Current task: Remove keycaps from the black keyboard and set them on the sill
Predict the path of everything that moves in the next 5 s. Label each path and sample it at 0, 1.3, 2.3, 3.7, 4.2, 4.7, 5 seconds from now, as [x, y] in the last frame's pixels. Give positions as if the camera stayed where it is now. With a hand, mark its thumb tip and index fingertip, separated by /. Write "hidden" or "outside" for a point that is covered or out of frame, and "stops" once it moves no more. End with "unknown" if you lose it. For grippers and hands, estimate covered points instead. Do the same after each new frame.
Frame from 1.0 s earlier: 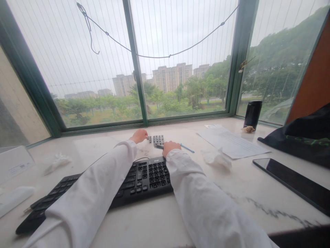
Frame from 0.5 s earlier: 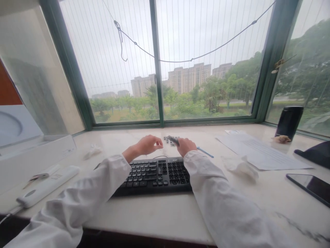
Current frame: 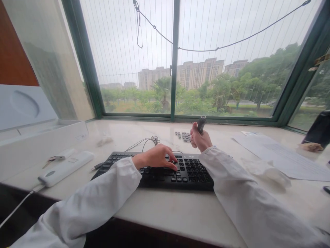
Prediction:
dark gray keycap puller tool: [201, 126] [188, 140] [179, 143] [183, 137] [181, 140] [183, 140] [196, 137]
left hand: [177, 171]/[178, 163] [178, 170]/[177, 164] [175, 166]/[171, 163] [173, 146]/[172, 148] [174, 146]/[172, 148] [174, 151]/[173, 144] [170, 149]/[170, 142]
right hand: [193, 122]/[192, 134] [180, 137]/[178, 147] [167, 143]/[174, 155] [176, 139]/[179, 146] [175, 147]/[178, 152] [177, 143]/[181, 149] [198, 141]/[200, 142]

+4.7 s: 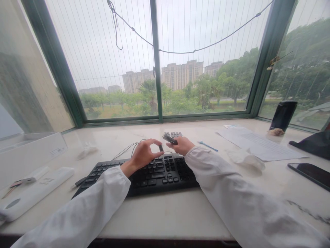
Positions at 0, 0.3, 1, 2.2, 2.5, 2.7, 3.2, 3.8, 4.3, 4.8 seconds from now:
dark gray keycap puller tool: [171, 140] [184, 135] [182, 141] [180, 141] [180, 141] [181, 141] [181, 140] [180, 134] [178, 132] [199, 133]
black keycap: [161, 148] [158, 147] [163, 136] hidden hidden hidden hidden hidden hidden hidden
left hand: [163, 152]/[162, 145] [160, 150]/[159, 144] [165, 139]/[164, 135] [167, 139]/[165, 132] [167, 137]/[165, 132] [165, 137]/[164, 132] [167, 136]/[166, 132] [163, 150]/[162, 152] [164, 155]/[160, 157] [166, 157]/[161, 160]
right hand: [167, 144]/[171, 149] [186, 139]/[188, 139] [186, 146]/[186, 143] [186, 147]/[185, 143] [185, 147]/[184, 143] [185, 147]/[185, 143] [185, 145]/[185, 143] [183, 137]/[182, 137] [171, 133]/[175, 136] [188, 129]/[192, 147]

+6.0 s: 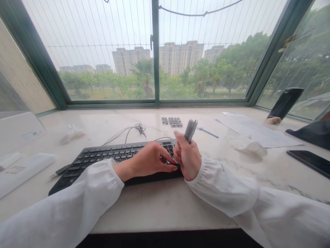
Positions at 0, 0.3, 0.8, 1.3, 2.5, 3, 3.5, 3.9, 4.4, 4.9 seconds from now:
dark gray keycap puller tool: [190, 132] [185, 144] [187, 160] [185, 124] [174, 134] [184, 127] [184, 128] stops
black keycap: [178, 166] [177, 161] [174, 154] [171, 147] [164, 140] [156, 134] [165, 123] hidden hidden hidden
left hand: [176, 169]/[178, 168] [175, 168]/[173, 166] [173, 168]/[166, 167] [173, 148]/[169, 150] [166, 143]/[164, 141] [156, 135]/[155, 134] [165, 126]/[165, 125] stops
right hand: [175, 131]/[183, 150] [169, 143]/[175, 162] [162, 157]/[174, 174] [173, 127]/[180, 139] [166, 139]/[170, 146] [186, 130]/[190, 131] [188, 132]/[190, 131] stops

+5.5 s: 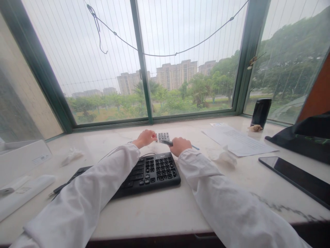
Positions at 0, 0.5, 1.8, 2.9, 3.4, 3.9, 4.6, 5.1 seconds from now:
dark gray keycap puller tool: [168, 143] [171, 130] [156, 147] [154, 154] [154, 140] [152, 149] [164, 138] [168, 141]
black keycap: [147, 181] [147, 181] hidden hidden [144, 156] [145, 157] [140, 150] [151, 139]
left hand: [157, 139]/[156, 139] [148, 174]/[149, 169] [145, 179]/[148, 175] [145, 177]/[147, 176] [144, 158]/[144, 157] [144, 159]/[146, 158] [139, 152]/[140, 151] [150, 140]/[151, 141]
right hand: [170, 145]/[173, 145] [163, 129]/[167, 142] [147, 146]/[152, 164] [139, 156]/[146, 171] [144, 147]/[151, 154] [144, 157]/[148, 162] [161, 141]/[164, 146] [169, 144]/[174, 144]

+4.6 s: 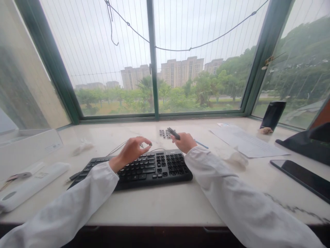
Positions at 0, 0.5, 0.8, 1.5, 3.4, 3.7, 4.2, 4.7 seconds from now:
dark gray keycap puller tool: [174, 134] [177, 138] [177, 138] [176, 138] [176, 138] [176, 138] [182, 129] [184, 132]
black keycap: [151, 145] [159, 135] hidden hidden hidden hidden hidden hidden
left hand: [150, 147]/[151, 145] [158, 136]/[159, 136] [160, 135]/[161, 136] [161, 136]/[162, 136] unknown
right hand: [172, 137]/[173, 143] [178, 141]/[182, 142] [178, 141]/[181, 142] [178, 142]/[181, 142] [178, 142]/[181, 143] [177, 141]/[181, 142] [176, 128]/[179, 139] [176, 127]/[178, 141]

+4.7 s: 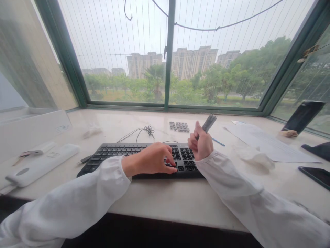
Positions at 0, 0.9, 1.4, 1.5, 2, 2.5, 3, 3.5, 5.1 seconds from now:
dark gray keycap puller tool: [207, 125] [193, 139] [186, 145] [185, 147] [187, 149] [199, 160] [180, 136] [176, 138] [192, 130]
black keycap: hidden hidden hidden hidden hidden [177, 169] [170, 145] [169, 148] hidden
left hand: [176, 171]/[176, 168] [175, 170]/[176, 170] [174, 171]/[174, 169] [174, 171]/[174, 170] [173, 172]/[173, 170] [175, 171]/[173, 167] [167, 147]/[168, 145] [168, 149]/[170, 148] unknown
right hand: [198, 118]/[198, 135] [182, 135]/[183, 152] [173, 145]/[176, 161] [172, 145]/[176, 162] [172, 147]/[175, 163] [175, 151]/[183, 167] [171, 144]/[174, 150] [171, 146]/[172, 150] [195, 136]/[197, 136]

